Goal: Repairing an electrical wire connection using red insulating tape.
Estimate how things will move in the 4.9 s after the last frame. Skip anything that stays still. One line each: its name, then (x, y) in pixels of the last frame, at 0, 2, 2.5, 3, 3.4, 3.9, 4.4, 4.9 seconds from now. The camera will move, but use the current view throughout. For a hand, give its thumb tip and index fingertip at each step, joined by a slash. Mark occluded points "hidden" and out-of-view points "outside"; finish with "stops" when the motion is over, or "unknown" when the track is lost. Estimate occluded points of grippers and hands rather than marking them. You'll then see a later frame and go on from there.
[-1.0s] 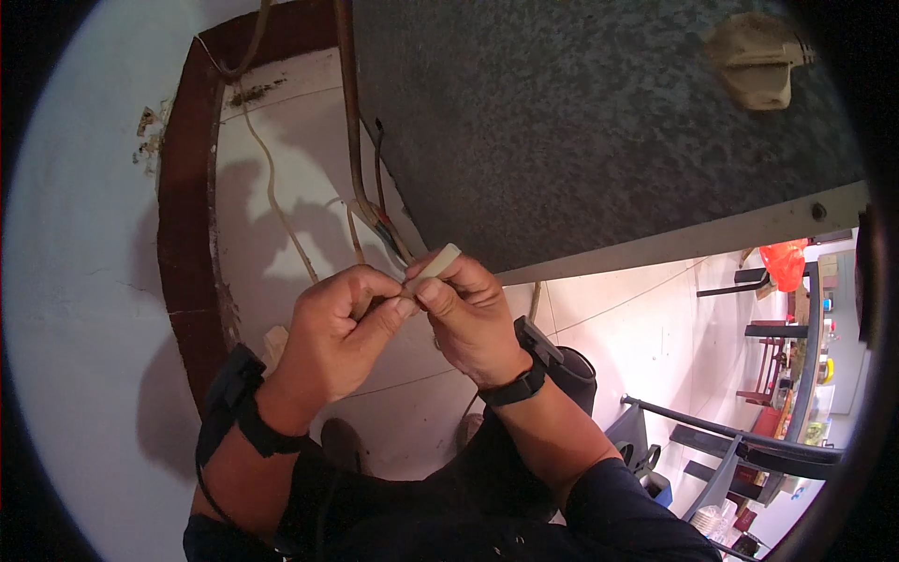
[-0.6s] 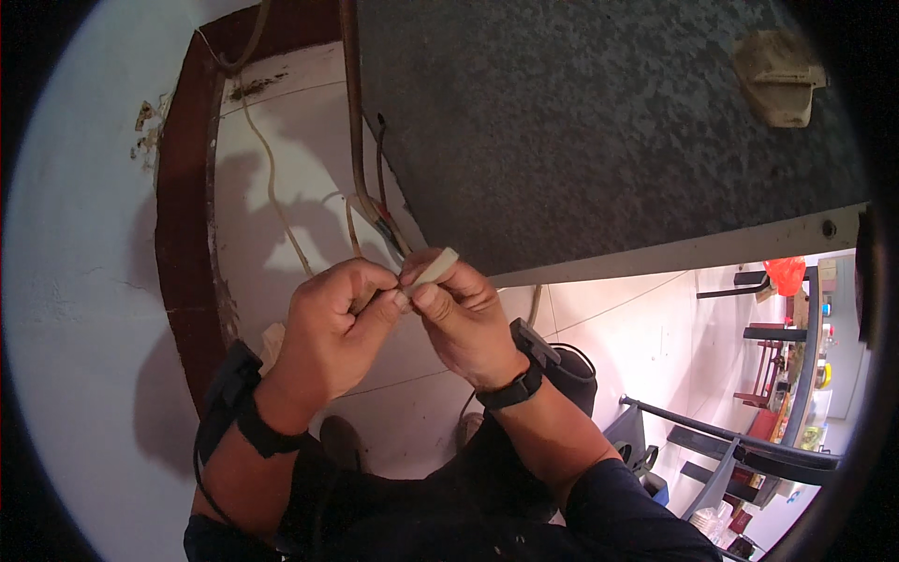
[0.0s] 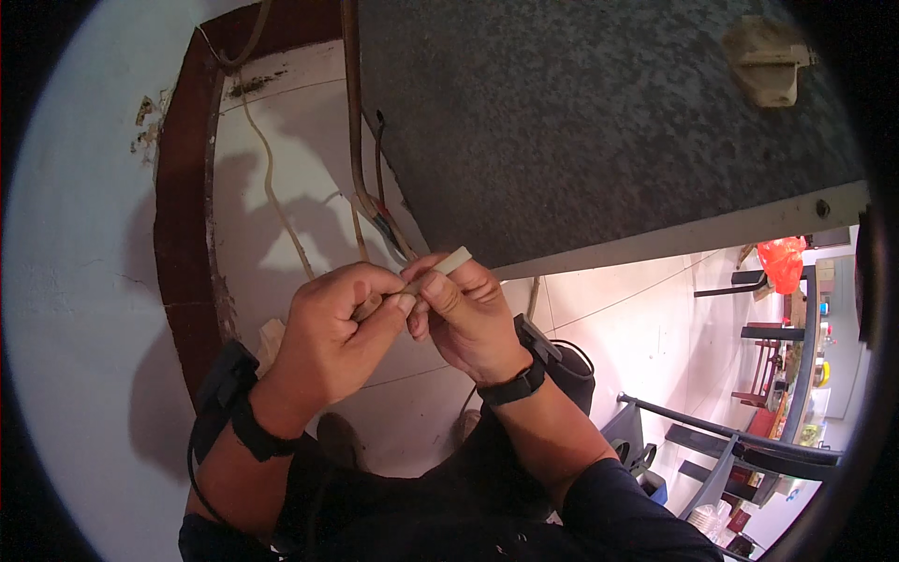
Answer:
long thin yellowish cable: (282, 216) (280, 210) (273, 193) (253, 215) (251, 220) (241, 223) (253, 222) (266, 221)
yellowish cable with white sleeve end: (445, 266) (444, 260) (437, 246) (403, 265) (399, 269) stops
left hand: (403, 302)/(406, 297) (400, 296)/(399, 280) (333, 277)/(347, 247) (340, 277)/(355, 279) (351, 288)/(355, 271) (354, 293)/(351, 278) (355, 285)/(354, 282) (358, 279)/(359, 286)
right hand: (433, 280)/(406, 272) (436, 274)/(411, 261) (439, 265)/(426, 242) (410, 277)/(395, 257) (395, 285)/(386, 263) (389, 288)/(380, 267) stops

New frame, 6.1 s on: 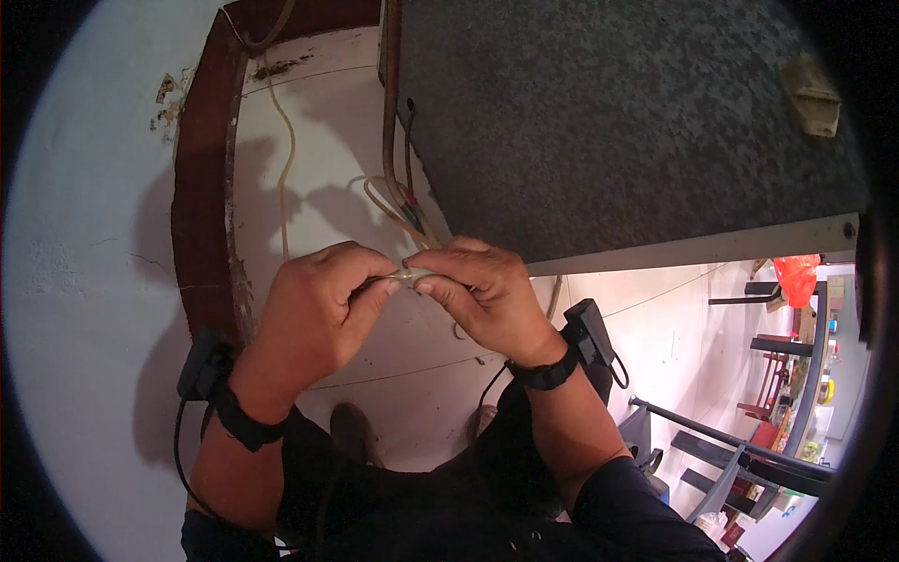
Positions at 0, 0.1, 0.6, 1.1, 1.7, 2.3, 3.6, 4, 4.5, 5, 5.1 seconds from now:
yellowish cable with white sleeve end: (419, 274) (419, 275) (416, 278) (418, 280) (413, 281) (409, 287) (393, 239) (422, 278) (409, 281) (395, 255) (394, 253)
left hand: (391, 284)/(387, 276) (392, 286)/(388, 278) (392, 291)/(388, 280) (395, 290)/(394, 281) (383, 291)/(384, 288) (387, 294)/(383, 293) (388, 301)/(386, 297) (382, 298)/(382, 277) (381, 294)/(377, 283) (365, 286)/(364, 272) (368, 290)/(366, 273)
right hand: (420, 287)/(413, 264) (419, 289)/(411, 266) (415, 293)/(408, 270) (413, 294)/(407, 272) (415, 294)/(406, 272) (403, 301)/(395, 282) (405, 305)/(399, 293) (415, 293)/(405, 271) (404, 294)/(396, 274) (423, 272)/(418, 254) (419, 269)/(411, 263)

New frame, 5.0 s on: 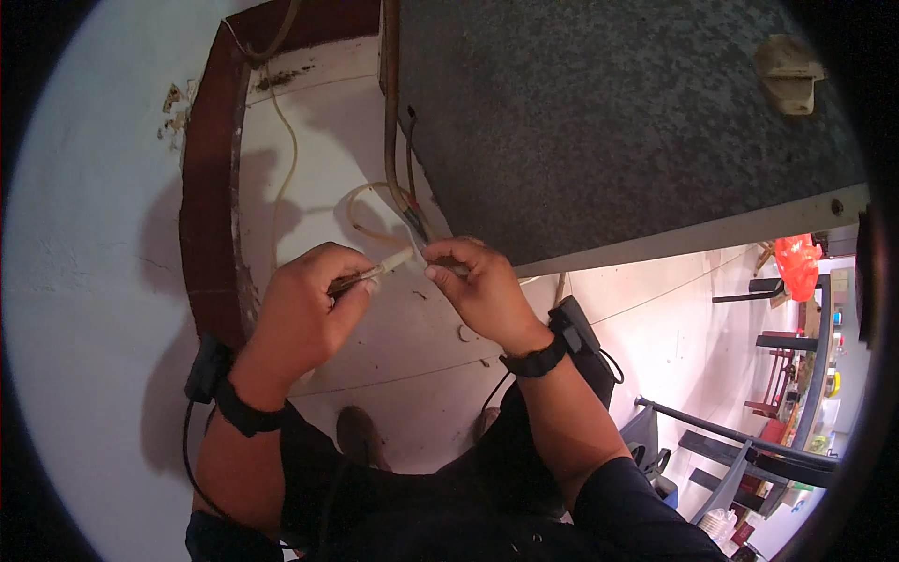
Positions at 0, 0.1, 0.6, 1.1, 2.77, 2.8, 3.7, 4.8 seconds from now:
yellowish cable with white sleeve end: (396, 259) (394, 257) (414, 270) (418, 274) (356, 245) stops
left hand: (366, 288)/(366, 274) (370, 292)/(368, 276) (357, 280)/(349, 263) (355, 260)/(345, 247) (470, 408)/(468, 404) (466, 408)/(465, 404) (455, 372)/(455, 361) (460, 377)/(472, 363)
right hand: (423, 274)/(418, 257) (419, 271)/(411, 266) (417, 288)/(408, 281) (420, 298)/(415, 285) (732, 445)/(728, 429) (733, 454)/(730, 438) unknown

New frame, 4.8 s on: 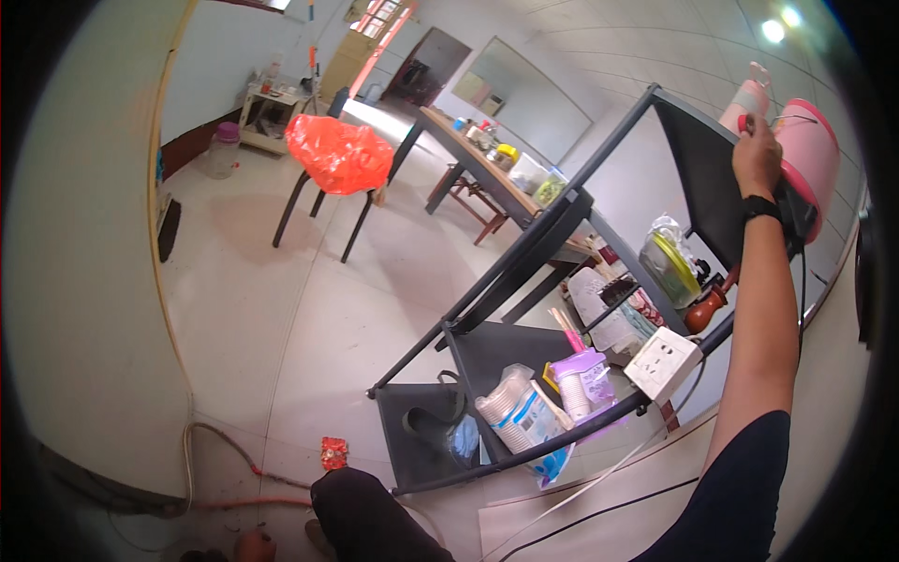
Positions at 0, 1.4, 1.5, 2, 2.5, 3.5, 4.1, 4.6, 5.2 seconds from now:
red insulating tape roll: (743, 124) outside outside outside outside outside outside outside outside
right hand: (743, 129)/(745, 113) outside outside outside outside outside outside outside outside

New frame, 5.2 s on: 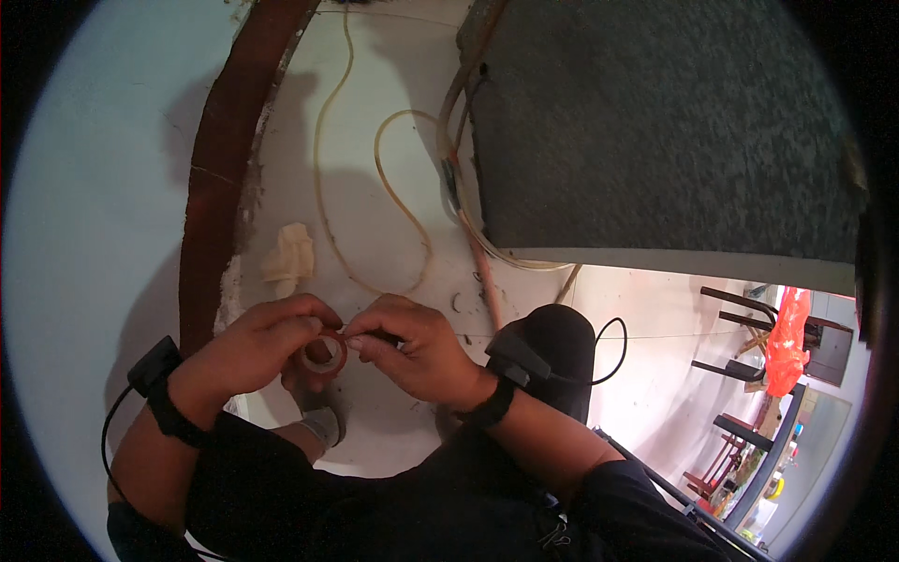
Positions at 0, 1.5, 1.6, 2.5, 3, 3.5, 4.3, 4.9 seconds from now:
long thin yellowish cable: (316, 166) (316, 166) (316, 166) (316, 166) (277, 172) (288, 112) (358, 113) (355, 102)
yellowish cable with white sleeve end: (402, 207) (402, 207) (402, 207) (410, 219) (393, 213) (378, 234) (470, 248) (467, 228)
red insulating tape roll: (322, 353) (320, 335) (319, 334) (275, 307) (279, 323) (325, 232) (477, 194) (480, 190)
left hand: (316, 326)/(333, 334) (339, 355)/(330, 324) (338, 353)/(330, 323) (277, 314)/(279, 313) (282, 329)/(286, 328) (332, 200)/(363, 188) (468, 206)/(488, 199) (473, 200)/(481, 184)
right hand: (359, 349)/(348, 332) (345, 336)/(340, 337) (346, 333)/(341, 335) (417, 289)/(413, 286) (378, 278)/(379, 270) (395, 258)/(393, 234) (521, 265)/(500, 242) (509, 229)/(493, 185)

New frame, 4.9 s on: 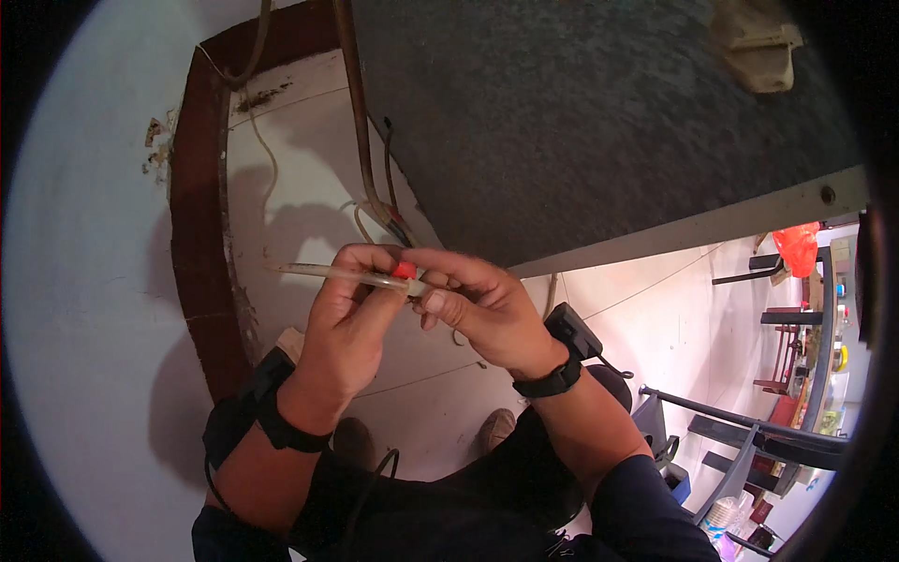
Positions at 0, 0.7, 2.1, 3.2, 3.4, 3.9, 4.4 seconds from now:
long thin yellowish cable: (268, 261) (260, 251) (266, 250) (257, 251) stops
yellowish cable with white sleeve end: (420, 289) (414, 282) (416, 279) (354, 235) (356, 235) (360, 235) (424, 281)
red insulating tape roll: (399, 273) (371, 285) (390, 281) (411, 261) (418, 252) (406, 264) (397, 295)
left hand: (397, 284)/(398, 268) (393, 282)/(391, 265) (379, 278)/(392, 273) (375, 271)/(386, 278) (383, 276)/(391, 280) (391, 284)/(392, 283) (394, 289)/(387, 267)
right hand: (431, 299)/(407, 264) (419, 290)/(399, 260) (403, 313)/(402, 260) (403, 288)/(400, 271) (409, 275)/(404, 263) (412, 272)/(419, 258) (409, 296)/(409, 273)

